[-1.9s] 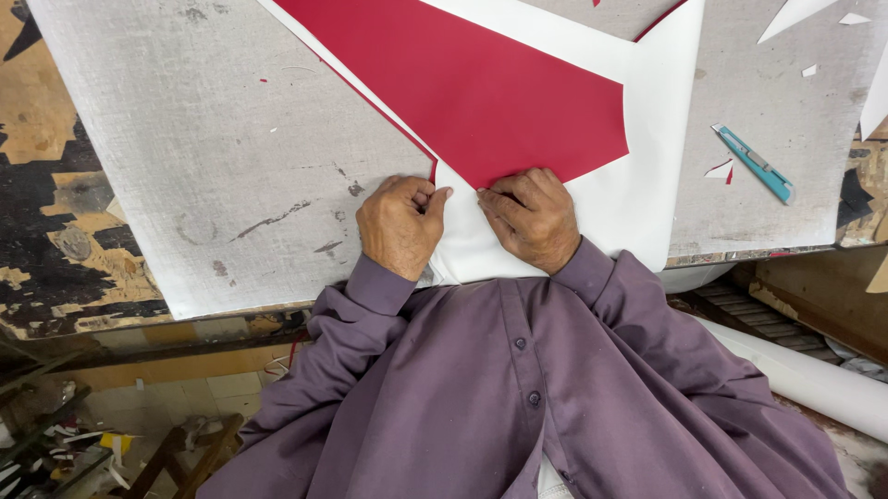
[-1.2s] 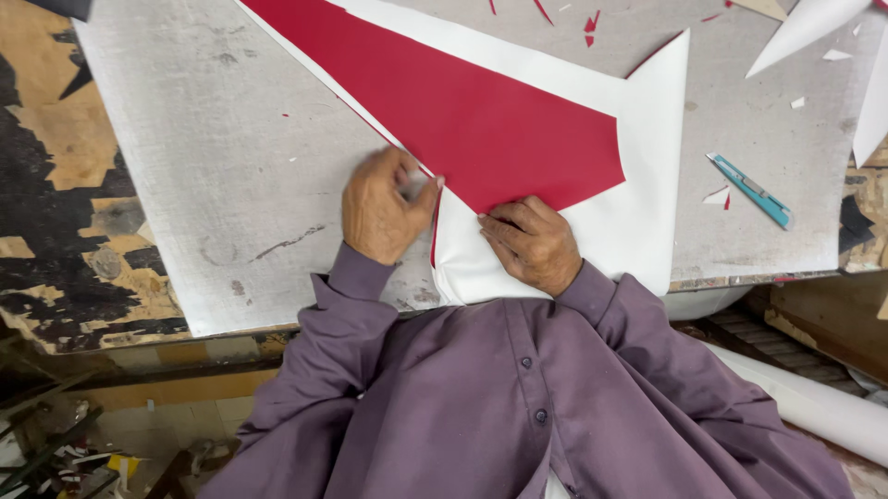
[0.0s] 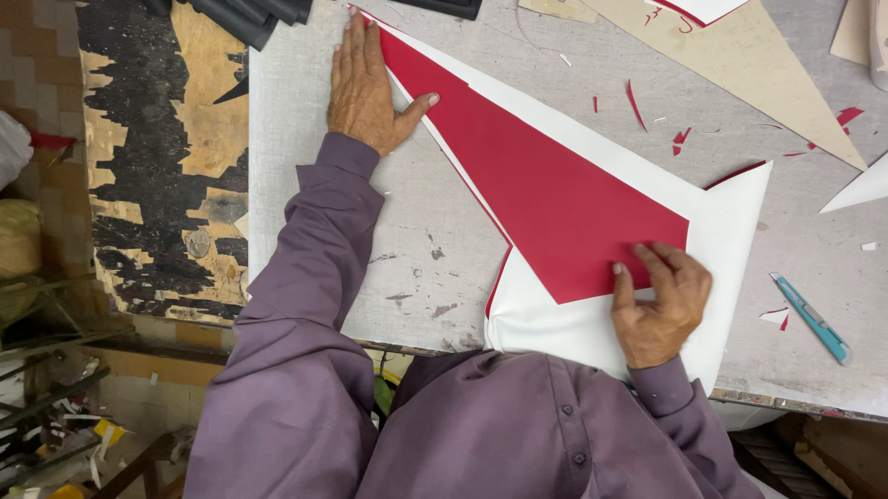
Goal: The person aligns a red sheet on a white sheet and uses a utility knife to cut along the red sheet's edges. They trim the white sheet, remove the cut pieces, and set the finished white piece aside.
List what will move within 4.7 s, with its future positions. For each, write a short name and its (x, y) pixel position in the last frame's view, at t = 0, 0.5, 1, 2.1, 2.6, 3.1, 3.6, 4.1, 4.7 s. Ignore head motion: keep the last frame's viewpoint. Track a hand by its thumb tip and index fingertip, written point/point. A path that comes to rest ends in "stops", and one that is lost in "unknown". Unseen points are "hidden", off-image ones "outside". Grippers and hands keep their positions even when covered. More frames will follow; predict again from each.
red tapered sheet: (544, 191) (544, 191) (546, 193) (523, 175) stops
teal utility knife: (812, 319) (812, 319) (812, 319) (619, 136) (389, 21) (390, 33) (443, 68) (476, 81) (522, 122)
left hand: (435, 98)/(369, 23) (438, 104)/(364, 19) (435, 112)/(369, 26) (428, 91)/(366, 18) (432, 96)/(365, 28) (440, 100)/(367, 28) (444, 100)/(365, 27) (452, 103)/(386, 36) (514, 164)/(451, 87)
right hand: (613, 267)/(632, 252) (644, 265)/(695, 233) (645, 274)/(691, 247) (623, 154)/(628, 127) (393, 31)/(376, 2) (401, 38)/(381, 23) (445, 77)/(431, 58) (479, 92)/(458, 73) (525, 125)/(507, 108)

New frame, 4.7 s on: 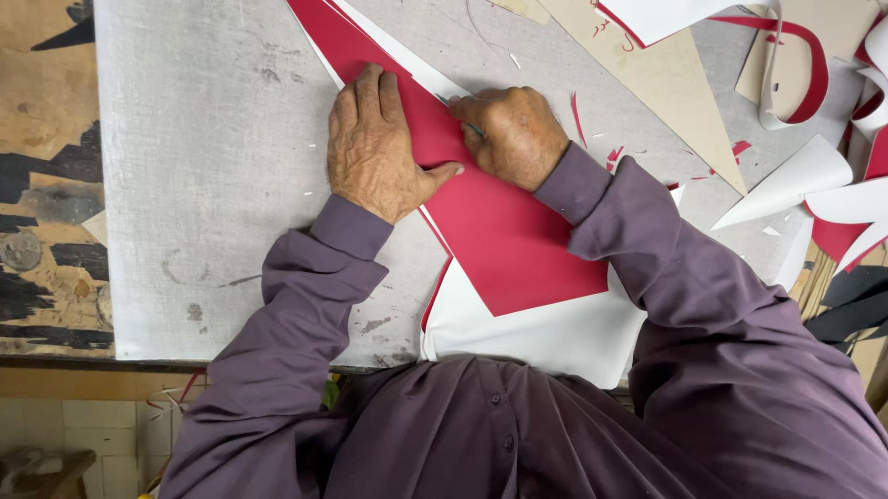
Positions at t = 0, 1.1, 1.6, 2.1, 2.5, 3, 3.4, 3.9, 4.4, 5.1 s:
teal utility knife: (472, 129) hidden hidden (599, 207) (564, 194) hidden hidden hidden (639, 296) (621, 312)
left hand: (455, 168)/(388, 73) (510, 217)/(476, 157) (529, 241)/(501, 178) (531, 243)/(523, 196) (534, 251)/(524, 197) (543, 261)/(526, 193) (559, 287)/(566, 228) (556, 290)/(568, 229) (555, 290)/(591, 245) (549, 294)/(599, 248)
right hand: (469, 128)/(451, 106) (524, 175)/(510, 156) (552, 199)/(538, 179) (571, 205)/(565, 181) (552, 206)/(545, 185) (575, 225)/(563, 207) (584, 233)/(574, 215) (619, 266)/(613, 249) (615, 287)/(626, 266) (600, 292)/(602, 280)

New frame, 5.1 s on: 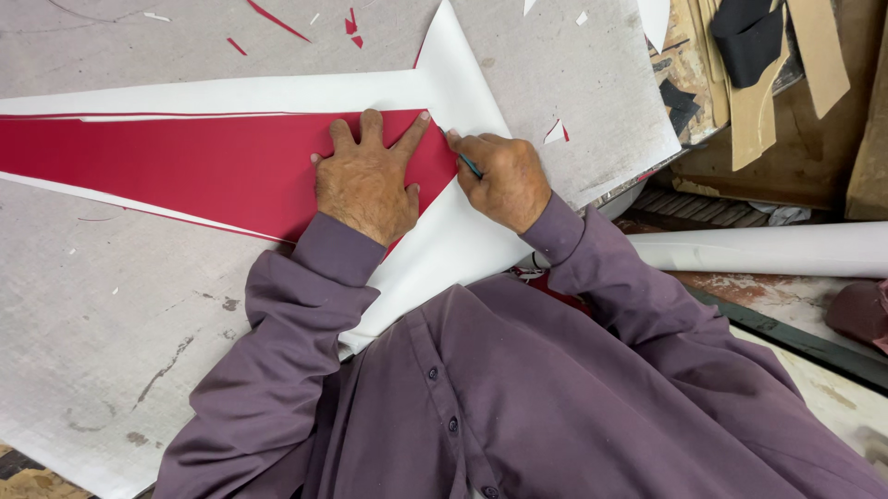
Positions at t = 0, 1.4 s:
teal utility knife: (470, 166) (445, 186)
left hand: (415, 195)/(422, 116) (374, 255)/(353, 217)
right hand: (460, 156)/(453, 143) (401, 243)/(387, 250)

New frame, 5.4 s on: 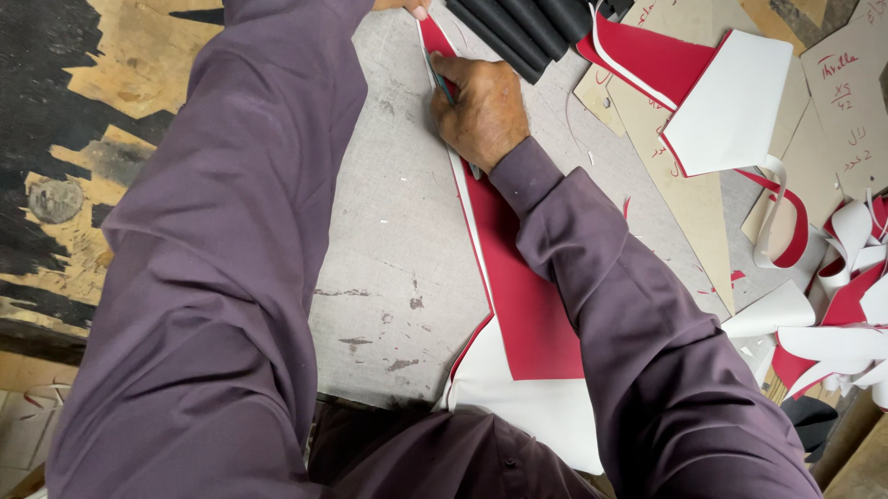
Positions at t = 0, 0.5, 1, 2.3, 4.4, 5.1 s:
red tapered sheet: (511, 249) (511, 249) (511, 249) (511, 249) hidden (542, 275)
teal utility knife: (447, 91) (467, 168) (488, 199) (506, 297) (643, 363) (660, 382)
right hand: (443, 91)/(434, 60) (465, 168)/(460, 138) (487, 204)/(483, 173) (504, 300)/(497, 272) (635, 365)/(640, 349) (584, 351)/(615, 324)

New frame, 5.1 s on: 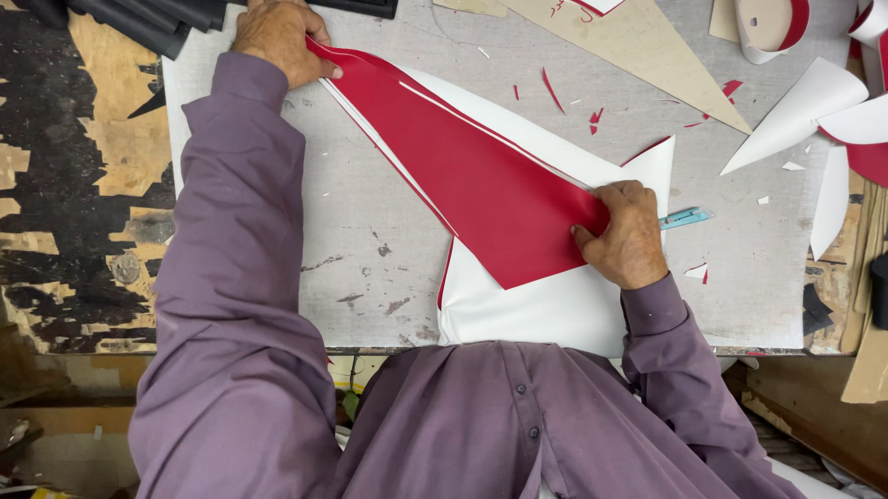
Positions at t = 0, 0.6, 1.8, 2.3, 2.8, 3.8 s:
red tapered sheet: (479, 173) (535, 153) (762, 176) outside (873, 318) (549, 180)
white tapered cut piece: hidden (530, 113) (766, 164) outside outside (539, 188)
thin red and white offcut strip: hidden (371, 133) (540, 193) (372, 167) (426, 199) (426, 199)
left hand: (338, 76)/(323, 50) (292, 54)/(287, 43) (507, 192)/(484, 156) (358, 168)/(360, 157) (560, 271)/(582, 139) (339, 193)/(343, 171)
right hand: (576, 233)/(595, 192) (675, 181)/(682, 170) outside outside outside (682, 124)/(710, 86)

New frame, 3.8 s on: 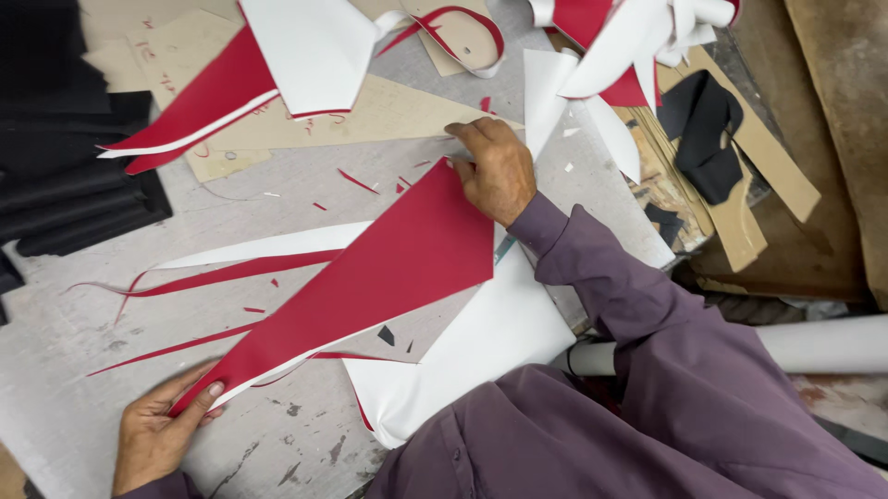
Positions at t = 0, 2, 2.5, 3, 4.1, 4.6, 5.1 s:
red tapered sheet: (382, 270) (375, 271) (395, 241) (449, 102) (442, 97) stops
white tapered cut piece: (382, 277) (375, 278) (266, 347) (379, 269) outside (315, 10) (329, 11)
stack of white and red tapered pieces: (271, 58) (271, 58) (271, 58) (271, 58) (271, 58) (327, 39) (343, 31)
left hand: (219, 385)/(213, 361) (209, 383)/(217, 374) (363, 285)/(364, 262) (291, 356)/(258, 329) (186, 145)/(184, 127) (230, 209)/(212, 182) (174, 245)/(154, 219)

